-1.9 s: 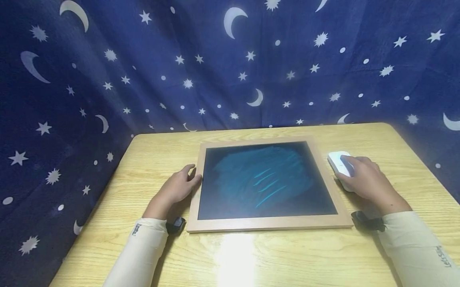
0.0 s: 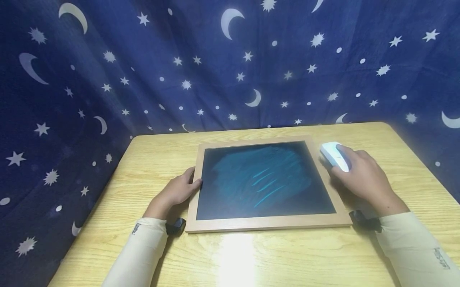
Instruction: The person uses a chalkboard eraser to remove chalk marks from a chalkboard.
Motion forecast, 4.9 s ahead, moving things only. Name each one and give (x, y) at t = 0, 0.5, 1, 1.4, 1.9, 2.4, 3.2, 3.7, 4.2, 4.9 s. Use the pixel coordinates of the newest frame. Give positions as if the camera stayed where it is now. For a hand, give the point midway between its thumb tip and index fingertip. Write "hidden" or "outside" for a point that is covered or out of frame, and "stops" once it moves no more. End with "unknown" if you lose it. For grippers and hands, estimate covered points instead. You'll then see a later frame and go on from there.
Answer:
white chalkboard eraser: (336, 159) (330, 157) (321, 163) (311, 171) (306, 179) (305, 182) (305, 182) (297, 186) (286, 196) (279, 202)
right hand: (338, 154) (332, 154) (323, 161) (313, 172) (306, 179) (305, 183) (302, 183) (295, 188) (284, 199) (278, 205)

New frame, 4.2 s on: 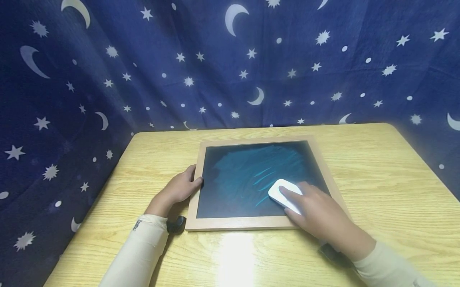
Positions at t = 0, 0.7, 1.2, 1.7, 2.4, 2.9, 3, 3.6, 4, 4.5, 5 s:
white chalkboard eraser: (288, 196) (281, 202) (298, 188) (308, 181) (303, 184) (287, 196) (282, 200) (270, 208) (269, 208) (275, 203) (295, 188)
right hand: (286, 199) (280, 205) (295, 189) (306, 181) (300, 185) (283, 200) (279, 204) (266, 212) (265, 212) (270, 207) (292, 189)

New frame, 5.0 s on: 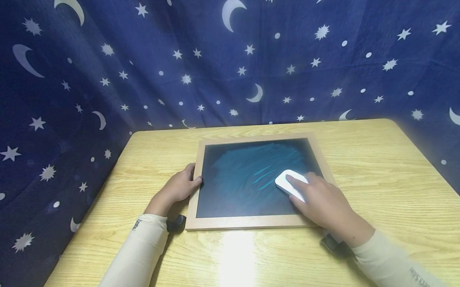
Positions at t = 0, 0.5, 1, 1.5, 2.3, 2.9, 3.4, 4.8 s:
white chalkboard eraser: (295, 186) (306, 177) (306, 177) (304, 177) (293, 182) (271, 204) (273, 201) (305, 174)
right hand: (291, 187) (304, 177) (304, 177) (303, 178) (290, 184) (268, 208) (270, 204) (309, 175)

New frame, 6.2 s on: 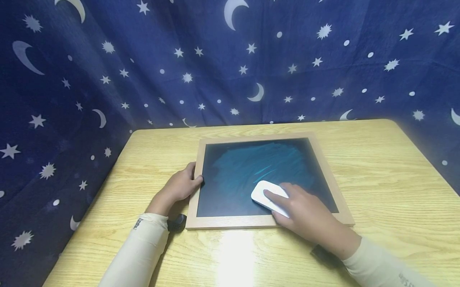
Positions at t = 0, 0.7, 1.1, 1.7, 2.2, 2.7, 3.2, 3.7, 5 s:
white chalkboard eraser: (272, 198) (271, 198) (290, 182) (310, 170) (309, 170) (291, 175) (267, 197) (268, 196) (303, 165)
right hand: (271, 202) (270, 201) (288, 184) (309, 170) (309, 171) (289, 177) (266, 203) (268, 200) (300, 166)

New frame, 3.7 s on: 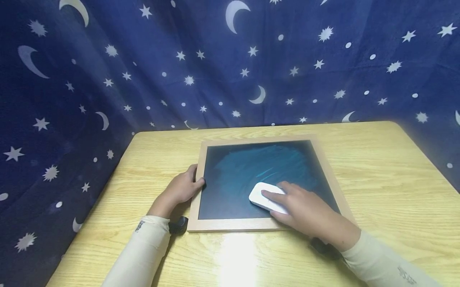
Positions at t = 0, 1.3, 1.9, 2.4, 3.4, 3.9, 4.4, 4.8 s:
white chalkboard eraser: (270, 199) (305, 168) (289, 175) (269, 200) (285, 177) (308, 165) (307, 165) (303, 166)
right hand: (270, 202) (302, 168) (287, 179) (268, 206) (283, 181) (306, 166) (305, 166) (301, 168)

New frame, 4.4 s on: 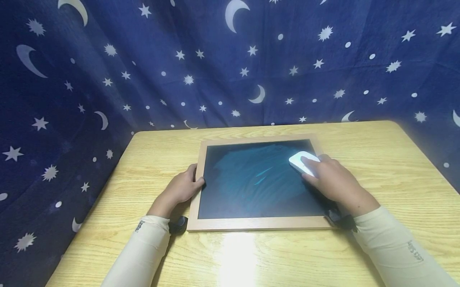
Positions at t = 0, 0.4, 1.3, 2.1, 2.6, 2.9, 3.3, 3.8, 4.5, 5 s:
white chalkboard eraser: (307, 165) (302, 166) (267, 190) (270, 184) (283, 170) (294, 163) (297, 162) (297, 162) (282, 171) (257, 199)
right hand: (305, 166) (300, 168) (266, 196) (269, 189) (281, 174) (293, 165) (296, 162) (296, 163) (280, 176) (255, 204)

